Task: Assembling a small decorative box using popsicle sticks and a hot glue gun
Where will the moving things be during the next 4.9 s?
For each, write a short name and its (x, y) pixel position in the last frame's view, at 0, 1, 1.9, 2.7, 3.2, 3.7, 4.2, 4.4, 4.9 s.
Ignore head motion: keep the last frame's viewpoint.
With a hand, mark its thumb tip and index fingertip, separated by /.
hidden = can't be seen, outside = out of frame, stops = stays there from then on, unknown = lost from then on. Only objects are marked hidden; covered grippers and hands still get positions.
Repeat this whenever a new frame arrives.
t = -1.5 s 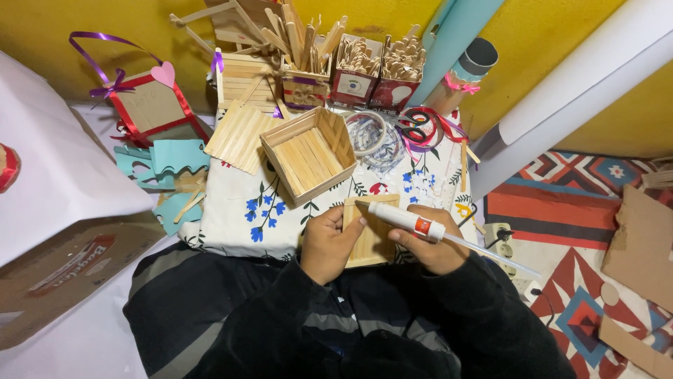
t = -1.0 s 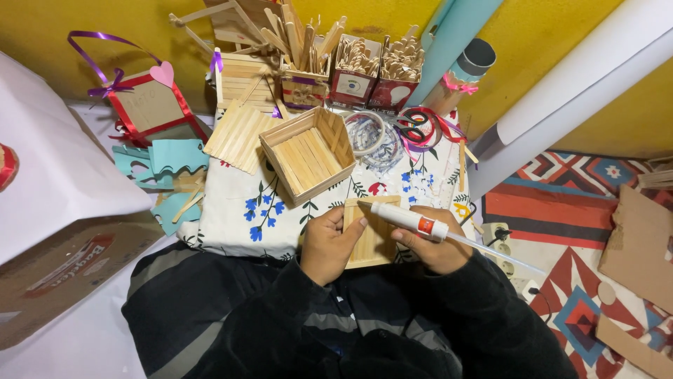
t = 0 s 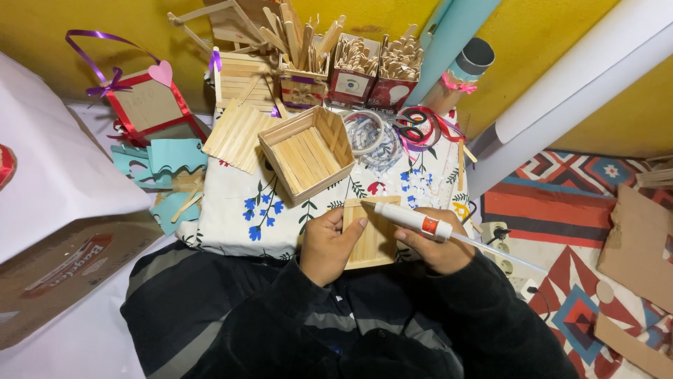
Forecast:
white hot glue gun: (414, 220) (418, 221) (421, 223) (422, 223) stops
right hand: (392, 230)/(405, 237) (396, 230)/(412, 241) (400, 232)/(415, 241) (398, 232)/(416, 242) (401, 233)/(416, 240) (403, 235)/(422, 245) (401, 237)/(422, 246) (401, 235)/(418, 243) (405, 235)/(416, 237)

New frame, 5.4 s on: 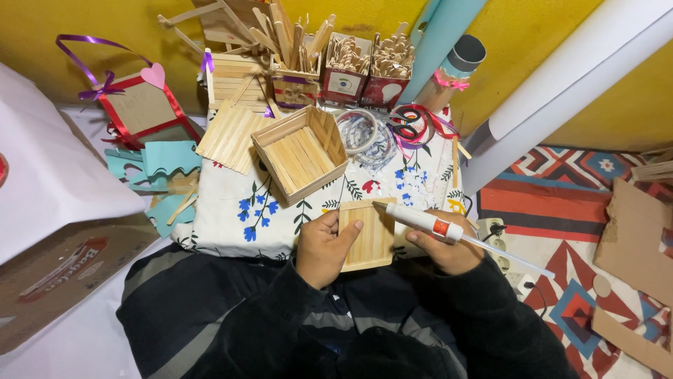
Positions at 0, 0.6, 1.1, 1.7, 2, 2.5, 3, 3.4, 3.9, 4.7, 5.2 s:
white hot glue gun: (425, 221) (429, 222) (430, 223) (431, 223) (431, 222) (434, 222) (437, 221) (439, 222) stops
right hand: (404, 230)/(410, 230) (404, 231)/(416, 239) (408, 232)/(422, 242) (407, 232)/(427, 244) (409, 234)/(422, 240) (407, 230)/(419, 235) (413, 231)/(426, 240) (414, 231)/(430, 242) (415, 231)/(431, 243) stops

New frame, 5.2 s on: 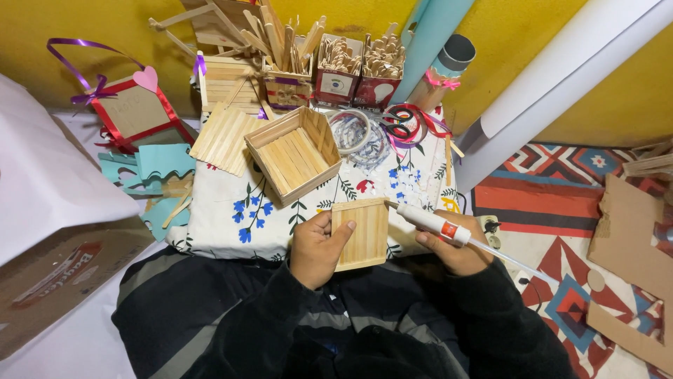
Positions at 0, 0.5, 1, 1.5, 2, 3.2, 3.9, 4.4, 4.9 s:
white hot glue gun: (434, 223) (435, 222) (434, 222) (437, 222) (438, 222) (406, 235) stops
right hand: (412, 232)/(426, 242) (409, 234)/(426, 237) (406, 234)/(429, 242) (410, 234)/(431, 242) (412, 233)/(431, 241) (386, 246)/(408, 248) (387, 246)/(412, 250) stops

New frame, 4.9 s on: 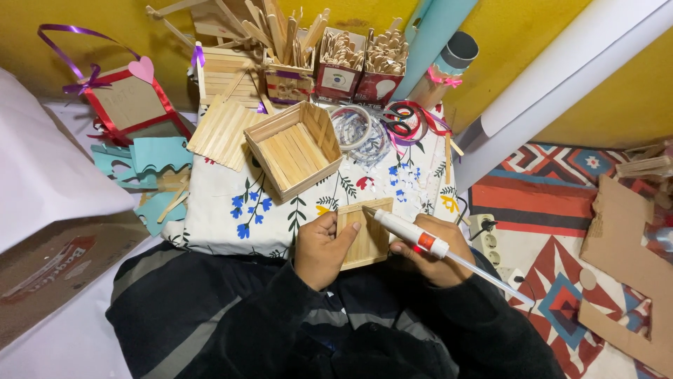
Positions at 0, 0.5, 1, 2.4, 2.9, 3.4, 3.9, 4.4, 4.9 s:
square popsicle stick panel with end braces: (363, 234) (354, 222) (344, 205) (313, 204) stops
white hot glue gun: (411, 234) (427, 228) (438, 217) (407, 230) (410, 231) (411, 233) (406, 235) (407, 236) (398, 242)
left hand: (349, 226)/(351, 225) (343, 216)/(336, 203) (339, 213)/(320, 190) (319, 214)/(291, 187) (320, 214)/(292, 186) (321, 214)/(293, 185) (320, 213)/(290, 184) stops
right hand: (391, 245)/(415, 250) (405, 235)/(418, 238) (412, 217)/(407, 222) (384, 235)/(401, 248) (385, 234)/(398, 248) (384, 236)/(400, 251) (379, 239)/(400, 256) (380, 241)/(401, 257) (376, 247)/(393, 257)

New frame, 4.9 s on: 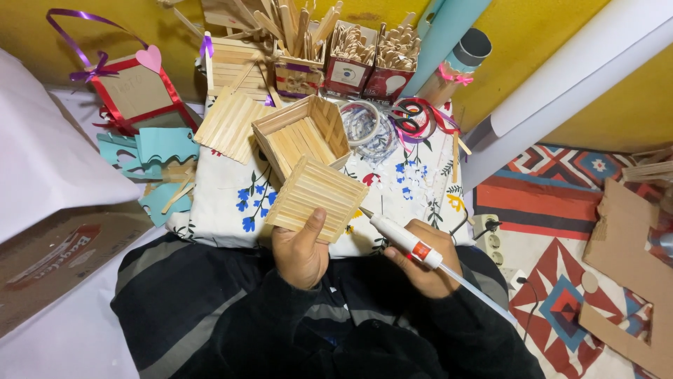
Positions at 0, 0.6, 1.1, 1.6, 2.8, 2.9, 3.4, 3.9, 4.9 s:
white hot glue gun: (406, 240) (406, 242) (410, 238) (414, 235) (407, 242) (408, 241) (398, 254) (395, 258) (407, 246)
right hand: (383, 245)/(400, 255) (384, 249)/(400, 258) (385, 245)/(406, 258) (387, 241)/(408, 254) (383, 248)/(405, 259) (384, 248)/(405, 259) (377, 262)/(399, 268) (377, 265)/(394, 267) (386, 253)/(404, 259)

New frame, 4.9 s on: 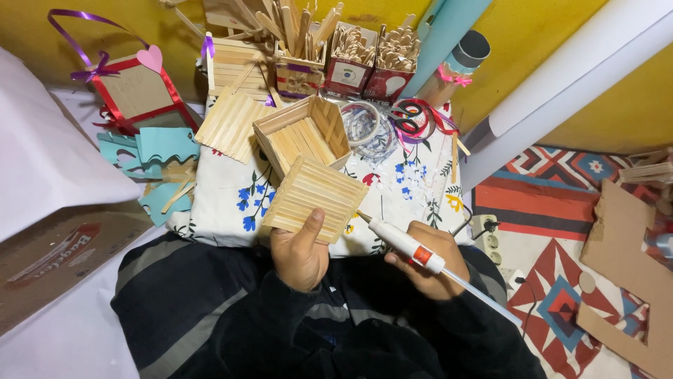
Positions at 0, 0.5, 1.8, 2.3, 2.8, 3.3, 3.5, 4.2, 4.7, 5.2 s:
white hot glue gun: (407, 245) (389, 266) (392, 261) (393, 262) (390, 264) (396, 255) (398, 253) (389, 265) (387, 268) (400, 255)
right hand: (386, 253)/(405, 258) (372, 281)/(388, 274) (376, 275)/(394, 269) (376, 270)/(390, 269) (373, 278)/(391, 272) (379, 265)/(394, 266) (380, 262)/(397, 265) (372, 275)/(389, 274) (371, 284)/(389, 275) (383, 264)/(401, 266)

